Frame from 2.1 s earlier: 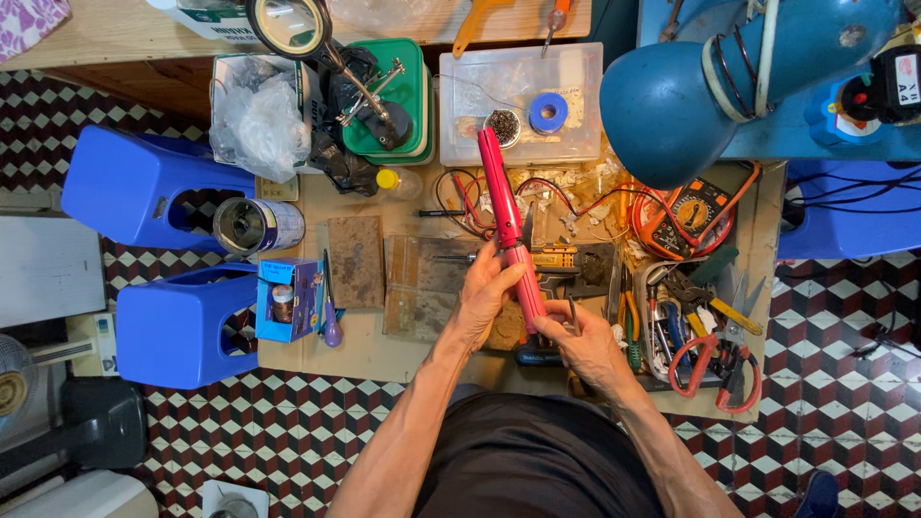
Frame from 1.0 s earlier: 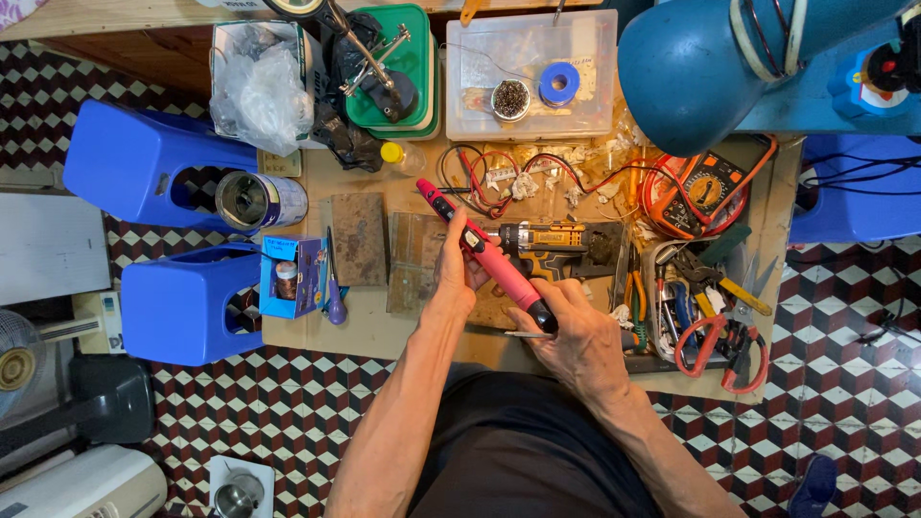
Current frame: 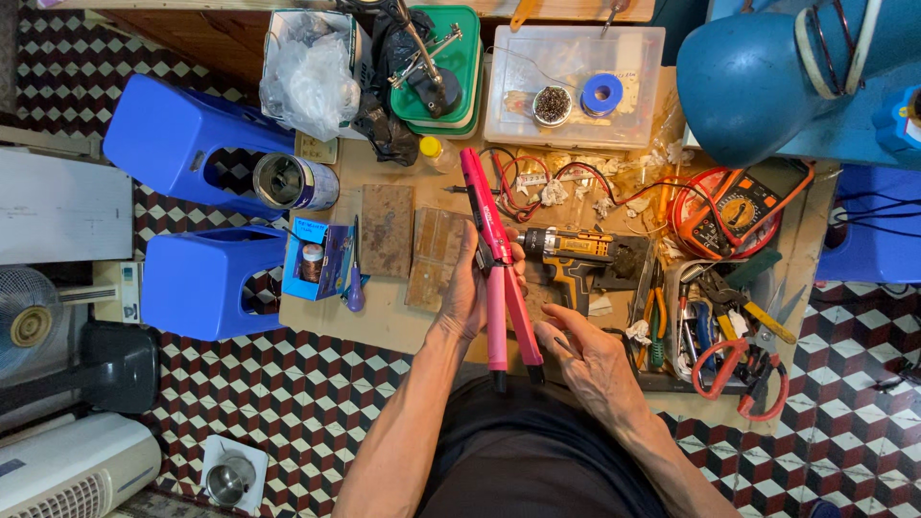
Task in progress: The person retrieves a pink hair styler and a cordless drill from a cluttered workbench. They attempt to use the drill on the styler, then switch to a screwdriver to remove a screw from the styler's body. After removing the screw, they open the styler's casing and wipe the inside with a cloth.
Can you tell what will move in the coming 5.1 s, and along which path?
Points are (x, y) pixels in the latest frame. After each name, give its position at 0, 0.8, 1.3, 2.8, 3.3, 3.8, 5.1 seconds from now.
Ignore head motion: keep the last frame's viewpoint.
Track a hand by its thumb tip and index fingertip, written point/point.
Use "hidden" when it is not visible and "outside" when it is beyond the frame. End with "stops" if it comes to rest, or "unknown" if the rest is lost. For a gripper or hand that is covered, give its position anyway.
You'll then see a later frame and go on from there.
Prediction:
pink hair styler: (495, 252) (517, 256) (522, 268) (534, 283) (526, 286) (521, 290) (522, 268)
thin black-handled metal tool: hidden hidden (617, 318) (589, 389) (589, 403) (590, 412) (588, 373)
left hand: (464, 225)/(512, 233) (540, 271)/(531, 269) (526, 284)/(518, 262) (529, 301)/(537, 273) (535, 303)/(544, 303) (547, 311)/(552, 307) (536, 319)/(534, 300)
right hand: (544, 334)/(549, 309) (554, 326)/(555, 312) (586, 295)/(577, 290) (605, 314)/(603, 303) (607, 320)/(592, 331) (602, 332)/(588, 337) (556, 354)/(552, 352)

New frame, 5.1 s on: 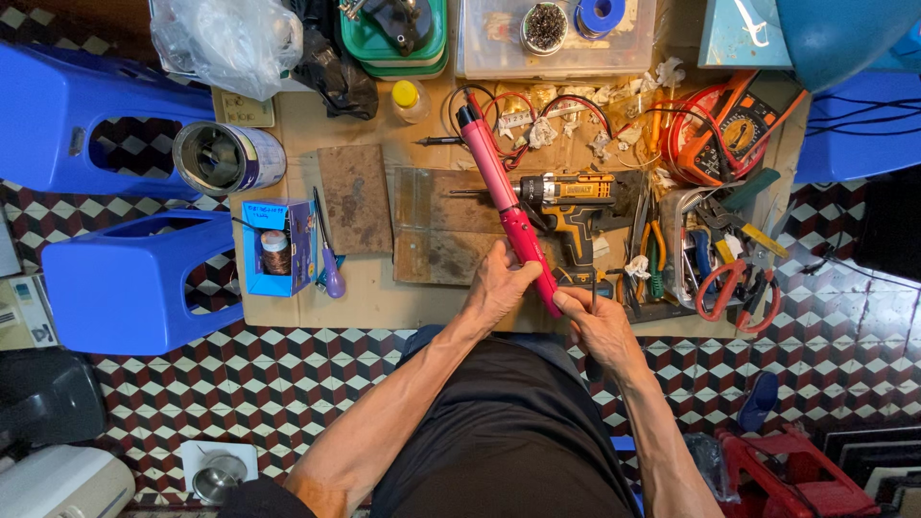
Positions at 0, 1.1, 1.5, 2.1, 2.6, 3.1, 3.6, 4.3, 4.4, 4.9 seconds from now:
pink hair styler: (511, 213) (519, 202) (523, 195) (480, 217) (482, 239) (476, 262) (497, 264) (506, 265) stops
thin black-handled metal tool: (593, 309) (574, 293) (563, 290) hidden hidden hidden hidden hidden hidden hidden
red-handled scissors: (741, 283) (741, 283) (741, 283) (741, 283) (741, 283) (741, 283) (723, 277) (719, 283) (713, 283) (724, 288)
left hand: (536, 265)/(527, 245) (547, 259)/(521, 241) (527, 232)/(514, 217) (485, 262)/(476, 230) (477, 275)/(483, 257) (478, 289)/(483, 278) (505, 288)/(500, 272) (513, 286)/(511, 275) (513, 287)/(511, 275) (512, 291)/(511, 283)
right hand: (561, 297)/(551, 295) (541, 297)/(542, 282) (531, 296)/(524, 291) (620, 234)/(659, 213) (650, 322)/(653, 310) (638, 300)/(646, 282) (745, 258)/(758, 252) (727, 293)/(767, 281) (721, 292)/(761, 276) (742, 317)/(766, 299)

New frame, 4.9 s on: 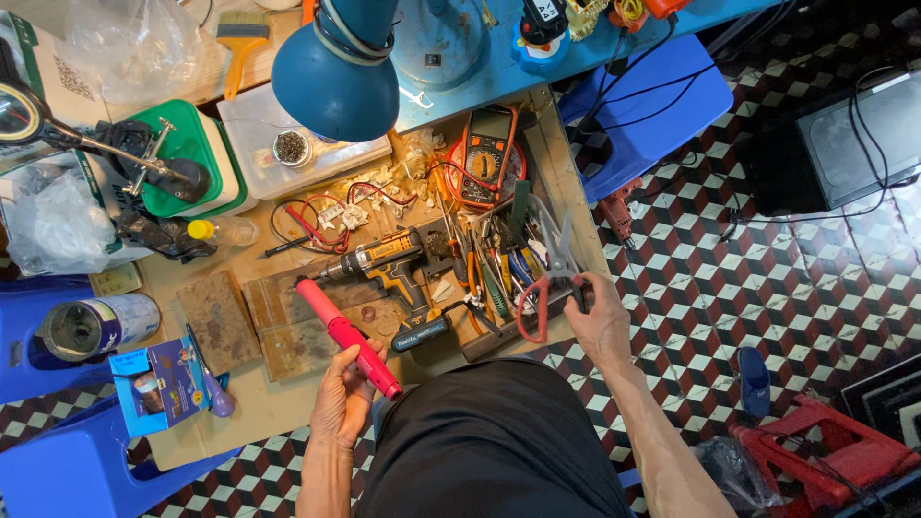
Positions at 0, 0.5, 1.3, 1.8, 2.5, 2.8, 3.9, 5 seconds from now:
pink hair styler: (344, 332) (345, 341) (354, 340) (353, 334) (309, 289) (314, 287) (280, 293) (287, 303)
red-handled scissors: (557, 281) (457, 287) stops
blue-handled pliers: (520, 268) (520, 268) (523, 271) (529, 258) hidden hidden (529, 248) (529, 248)
left hand: (352, 348)/(360, 342) (354, 358)/(360, 352) (360, 357)/(369, 352) (360, 350)/(369, 344) (329, 310)/(295, 294) (341, 305)/(298, 296) (336, 317)/(295, 300) (398, 308)/(393, 305)
right hand: (571, 300)/(583, 277) (512, 303)/(513, 290) (530, 293)/(536, 286) (551, 263)/(549, 259) (459, 298)/(450, 287) (410, 289)/(411, 285) (438, 271)/(435, 278) (469, 313)/(473, 321)

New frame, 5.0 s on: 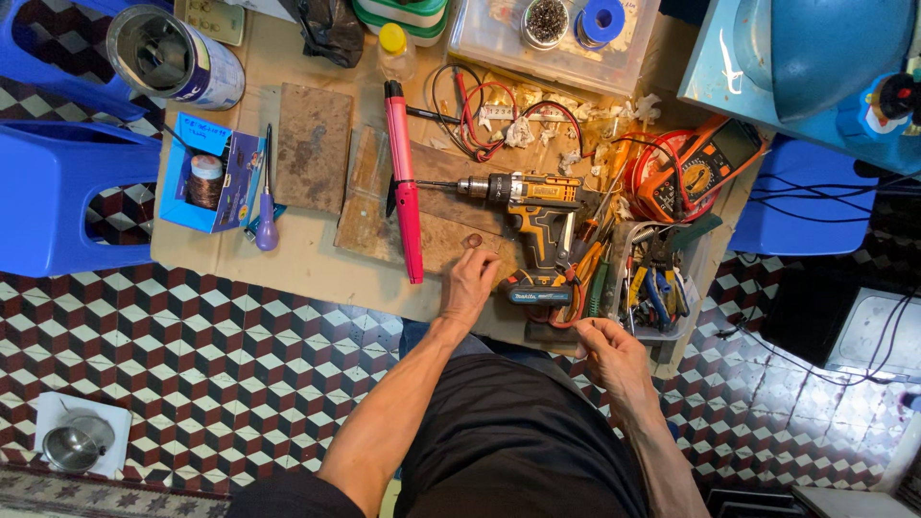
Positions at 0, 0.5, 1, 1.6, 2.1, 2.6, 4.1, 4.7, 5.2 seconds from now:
blue cartoon-face plastic case: (867, 113) (867, 113) (867, 113) (886, 105) (876, 114) (846, 94) (484, 233) (492, 212) (479, 202)
black power adapter with white label: outside outside outside (872, 102) (872, 114) stops
left hand: (497, 263)/(493, 257) (501, 253)/(500, 244) (490, 233)/(486, 232) (483, 252)/(484, 255) (499, 249)/(495, 259) (487, 255)/(485, 271) (464, 174)/(482, 188) (486, 148)/(504, 168) (461, 143)/(475, 167)
right hand: (584, 323)/(574, 327) (580, 325)/(568, 327) (787, 227)/(755, 239) (806, 115)/(842, 122) (847, 141)/outside (823, 124)/(896, 67) (440, 255)/(523, 217) (523, 210)/(508, 217) (461, 218)/(490, 193)

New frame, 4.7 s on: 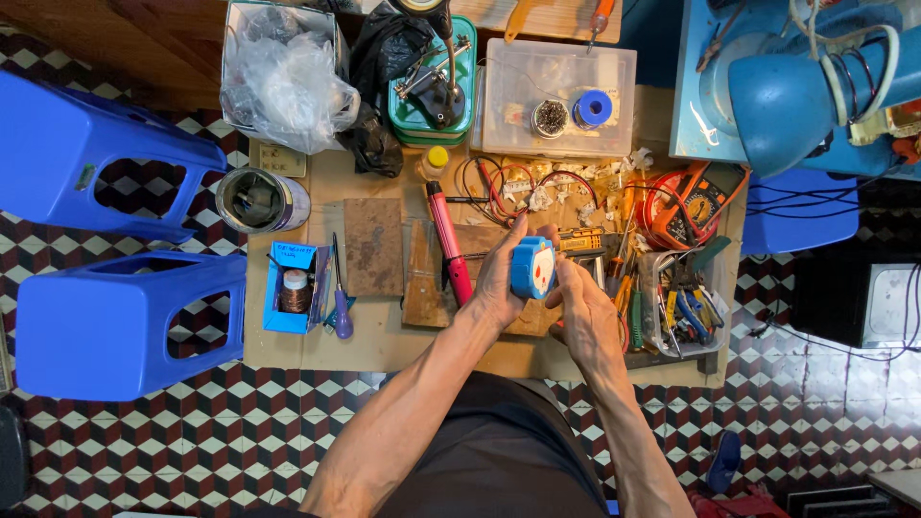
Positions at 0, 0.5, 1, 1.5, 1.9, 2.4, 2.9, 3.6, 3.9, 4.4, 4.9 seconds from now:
blue cartoon-face plastic case: (532, 268) (520, 261) (519, 251) (515, 257) (531, 259) (525, 267) (530, 275) (519, 300) (519, 301) (509, 306) (506, 314)
left hand: (519, 218)/(535, 230) (494, 216)/(507, 232) (478, 202)/(497, 220) (501, 197)/(513, 209) (521, 202)/(544, 224) (505, 218)/(507, 233) (492, 225)/(508, 240) (486, 241)/(489, 249) (481, 278)/(482, 277) (431, 294)/(434, 293) (451, 310)/(451, 306)
right hand: (565, 264)/(549, 270) (516, 280)/(536, 256) (525, 275)/(544, 258) (529, 279)/(545, 249) (520, 287)/(560, 242) (504, 293)/(552, 252) (513, 294)/(558, 252) (574, 280)/(567, 309) (578, 288)/(565, 312) (557, 303)/(538, 319) (546, 344)/(545, 341)

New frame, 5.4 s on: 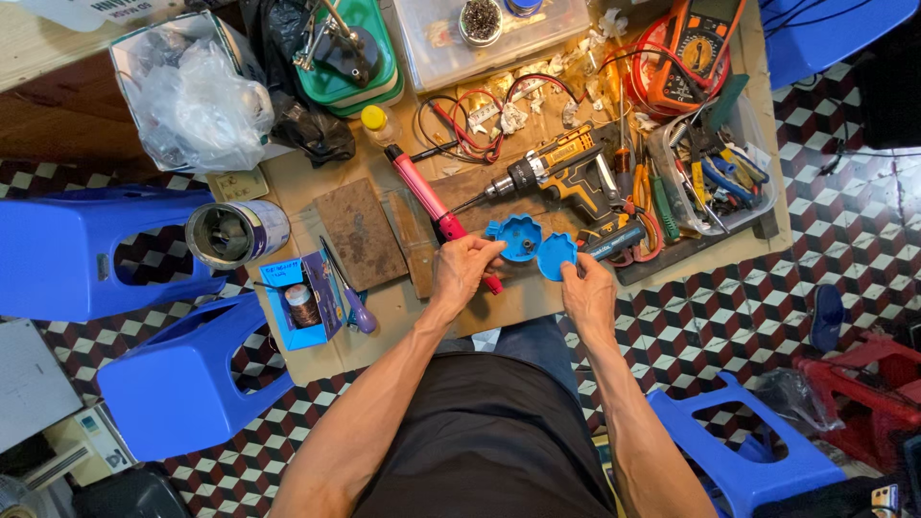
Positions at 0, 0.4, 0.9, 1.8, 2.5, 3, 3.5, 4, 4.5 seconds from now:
blue cartoon-face plastic case: (518, 239) (524, 242) (522, 239) (536, 232) (546, 236) (553, 250) (555, 261) (537, 247) (509, 204)
crumpled white tissue: hidden hidden hidden (487, 113) (559, 246) (574, 284) (578, 284) (572, 286) (566, 199)
left hand: (500, 245)/(495, 251) (528, 243)/(522, 255) (487, 240)/(491, 242) (505, 130)/(507, 106) (537, 254)/(535, 220) (530, 273)/(531, 239) (530, 275)/(563, 234) (517, 239)/(514, 231) (455, 195)/(467, 212)
right hand: (567, 263)/(569, 260) (572, 267)/(571, 264) (573, 264)/(571, 260) (586, 240)/(594, 232) (565, 251)/(556, 254) (574, 295)/(572, 293) (577, 292)/(576, 290) (575, 291)/(576, 294) (572, 208)/(576, 212)

